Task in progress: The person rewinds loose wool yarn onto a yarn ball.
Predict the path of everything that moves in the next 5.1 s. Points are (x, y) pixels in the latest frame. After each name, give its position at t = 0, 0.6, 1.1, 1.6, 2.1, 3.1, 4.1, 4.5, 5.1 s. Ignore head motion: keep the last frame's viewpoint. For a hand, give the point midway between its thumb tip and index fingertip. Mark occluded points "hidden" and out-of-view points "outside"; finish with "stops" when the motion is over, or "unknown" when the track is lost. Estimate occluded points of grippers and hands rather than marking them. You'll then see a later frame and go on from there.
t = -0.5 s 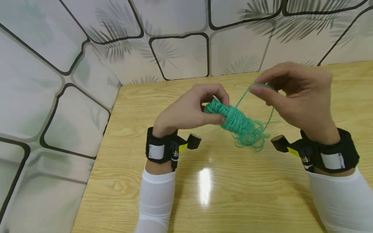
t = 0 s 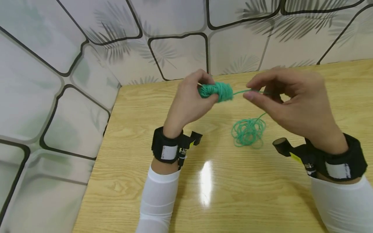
green yarn ball: (216, 92) (228, 101) (221, 64) (243, 99) (239, 114) (232, 74) (242, 62) (241, 76) (228, 56)
loose green yarn strand: (249, 131) (250, 132) (249, 134) (252, 134) (253, 135) (260, 133) (254, 127) (249, 117) (245, 105)
left hand: (218, 91) (227, 96) (215, 71) (226, 94) (234, 109) (227, 77) (230, 64) (236, 69) (225, 53)
right hand: (248, 93) (249, 93) (232, 94) (254, 80) (262, 87) (244, 107) (241, 81) (246, 47) (255, 55)

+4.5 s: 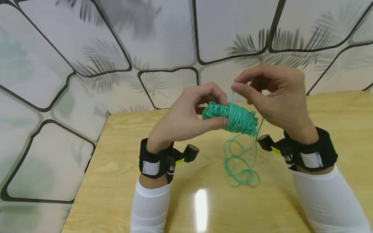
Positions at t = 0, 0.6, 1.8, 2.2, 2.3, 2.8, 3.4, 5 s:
green yarn ball: (231, 118) (217, 96) (202, 72) (219, 93) (211, 81) (216, 91) (218, 84) (213, 75)
loose green yarn strand: (241, 164) (236, 150) (241, 152) (242, 148) (240, 147) (246, 145) (240, 144) hidden
left hand: (226, 110) (214, 93) (194, 78) (202, 92) (198, 84) (200, 89) (200, 87) (200, 85)
right hand: (235, 89) (244, 98) (221, 108) (222, 94) (218, 100) (222, 96) (224, 95) unknown

